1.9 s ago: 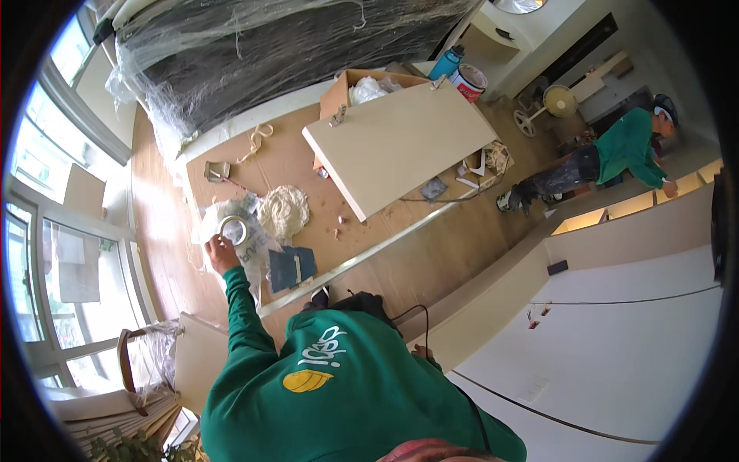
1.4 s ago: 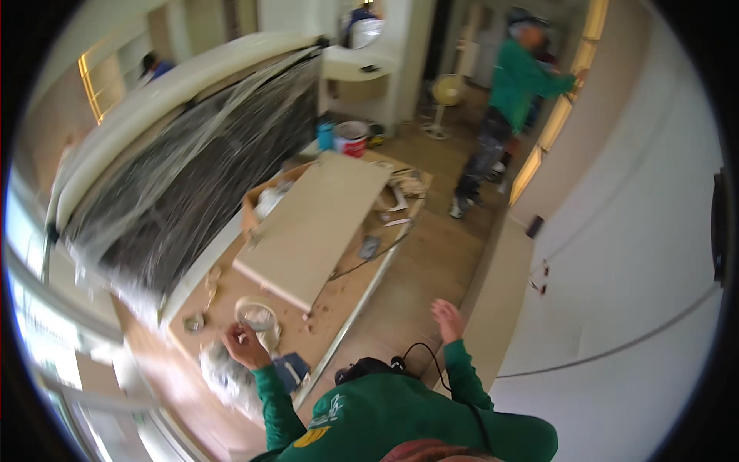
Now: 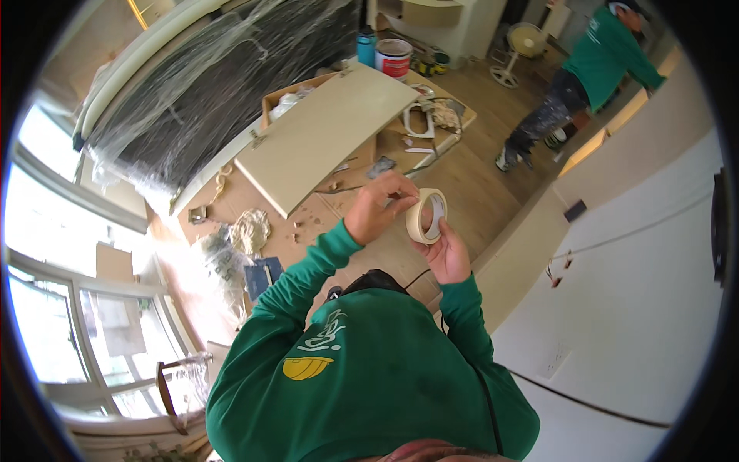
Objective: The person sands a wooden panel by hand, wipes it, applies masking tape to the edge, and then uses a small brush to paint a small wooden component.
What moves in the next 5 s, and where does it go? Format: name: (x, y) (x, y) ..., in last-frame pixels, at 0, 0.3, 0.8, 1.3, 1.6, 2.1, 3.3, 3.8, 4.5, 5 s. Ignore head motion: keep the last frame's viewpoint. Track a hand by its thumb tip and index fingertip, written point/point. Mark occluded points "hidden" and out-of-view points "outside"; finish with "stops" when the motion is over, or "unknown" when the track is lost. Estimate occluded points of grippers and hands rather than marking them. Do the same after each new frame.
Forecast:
roll of masking tape: (427, 216) (380, 219) (327, 230) (321, 236) (313, 232) stops
left hand: (411, 203)/(412, 195) (370, 203)/(367, 197) (260, 180)/(260, 180) (235, 146)/(238, 149) (239, 147)/(241, 149) (248, 152)/(244, 151) stops
right hand: (446, 219)/(430, 207) (381, 247)/(389, 224) (324, 238)/(332, 227) (321, 239)/(320, 219) (314, 234)/(310, 217) stops

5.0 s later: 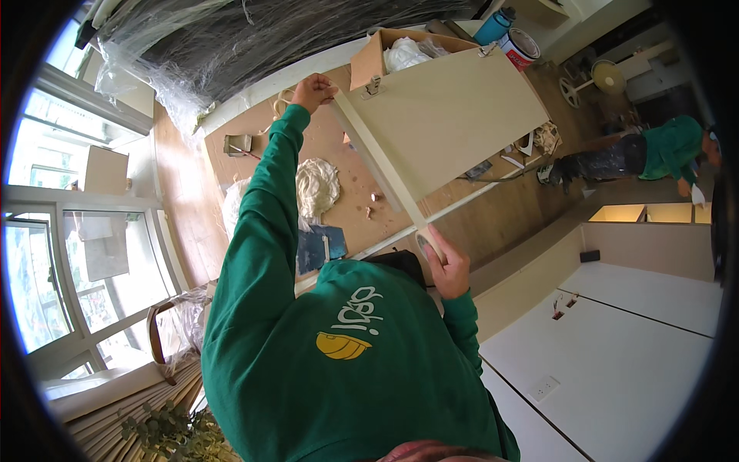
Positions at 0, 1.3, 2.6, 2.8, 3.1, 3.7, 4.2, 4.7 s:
left hand: (335, 89)/(329, 84) (335, 91)/(329, 87) (317, 104)/(302, 103) (333, 142)/(321, 135) (364, 167)/(342, 152) (339, 95)/(331, 91) (340, 85)/(334, 86) (331, 87)/(327, 88)

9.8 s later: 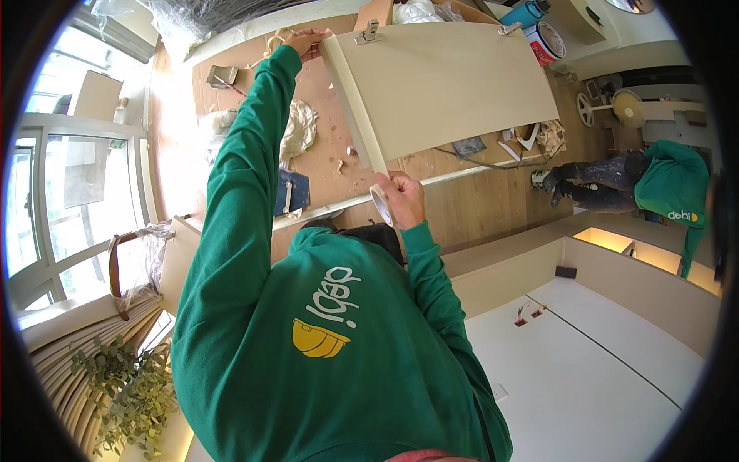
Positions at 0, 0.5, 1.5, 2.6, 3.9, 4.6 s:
roll of masking tape: (381, 204) (379, 204) (378, 198) (378, 200) (371, 188) (375, 188)
left hand: (324, 32)/(326, 34) (323, 32)/(327, 33) (377, 162)/(371, 151) (356, 91)/(343, 87) (379, 159)/(364, 141) (380, 159)/(366, 145)
right hand: (378, 176)/(392, 199) (376, 175)/(390, 196) (377, 169)/(386, 190) (377, 176)/(382, 190) (372, 173)/(377, 172) (378, 167)/(381, 173)

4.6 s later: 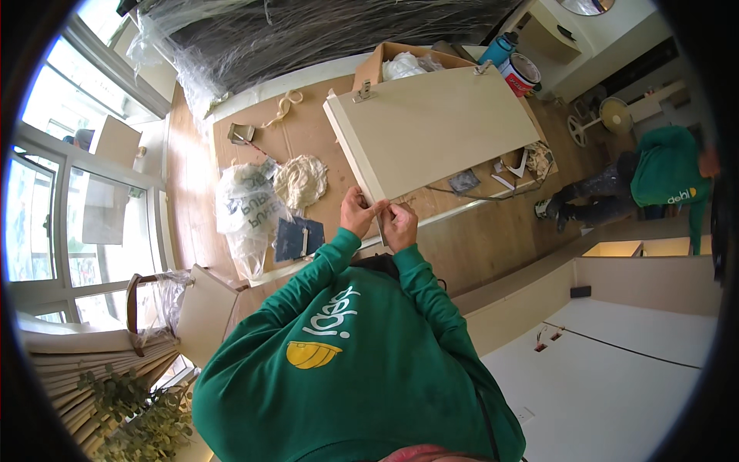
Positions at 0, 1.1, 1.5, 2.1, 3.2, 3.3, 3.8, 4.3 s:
roll of masking tape: (382, 226) (425, 281) (469, 283) (556, 264) (578, 170) (571, 157) (557, 160) (551, 170)
left hand: (384, 200)/(371, 190) (374, 214)/(375, 173) (309, 91)/(299, 76) (558, 256)/(566, 236) (582, 164)/(587, 162) (576, 149)/(579, 148) (500, 47)/(495, 46) (472, 59)/(466, 59)
right hand: (383, 207)/(386, 213) (450, 273)/(449, 273) (485, 281)/(486, 278) (554, 259)/(559, 250) (564, 172)/(583, 160) (560, 165)/(577, 151) (553, 163)/(557, 151) (548, 173)/(550, 158)

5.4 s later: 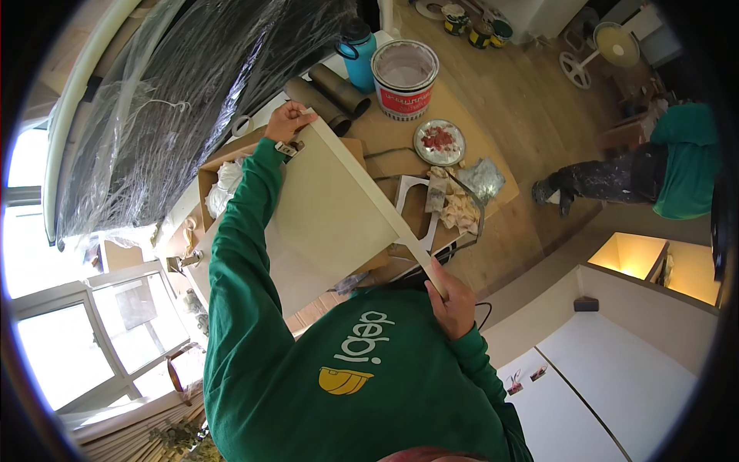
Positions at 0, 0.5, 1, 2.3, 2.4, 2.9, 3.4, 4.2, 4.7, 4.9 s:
left hand: (313, 115)/(305, 111) (314, 115)/(306, 110) (313, 114)/(307, 109) (313, 114)/(306, 109) (313, 115)/(306, 110) (313, 115)/(307, 110) (312, 115)/(306, 111) (302, 91)/(291, 70) (375, 191)/(357, 143) (352, 142)/(319, 108)

